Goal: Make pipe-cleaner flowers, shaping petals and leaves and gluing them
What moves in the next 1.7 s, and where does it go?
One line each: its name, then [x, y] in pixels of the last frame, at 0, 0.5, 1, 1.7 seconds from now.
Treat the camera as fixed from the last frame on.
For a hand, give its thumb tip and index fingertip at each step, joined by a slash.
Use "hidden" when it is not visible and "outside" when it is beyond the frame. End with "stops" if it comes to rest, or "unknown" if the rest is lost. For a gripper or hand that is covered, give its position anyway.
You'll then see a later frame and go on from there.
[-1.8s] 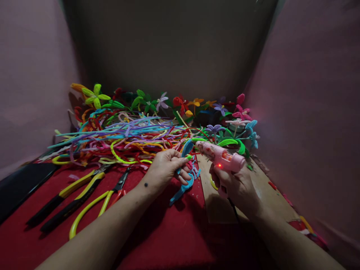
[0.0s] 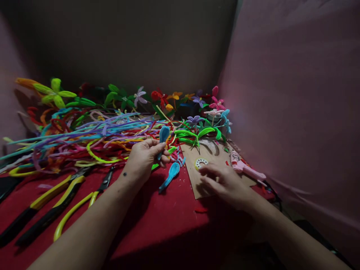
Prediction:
blue pipe-cleaner petal: [164, 135] [161, 134] [153, 130] [156, 134]
blue pipe-cleaner petal: [173, 172] [170, 167] [175, 143] [175, 140]
left hand: [168, 145]/[164, 148] [166, 144]/[164, 147] [161, 138]/[158, 140] [167, 143]/[161, 144]
right hand: [206, 175]/[200, 172] [171, 166]/[169, 159] [172, 142]/[172, 139] [179, 148]/[180, 138]

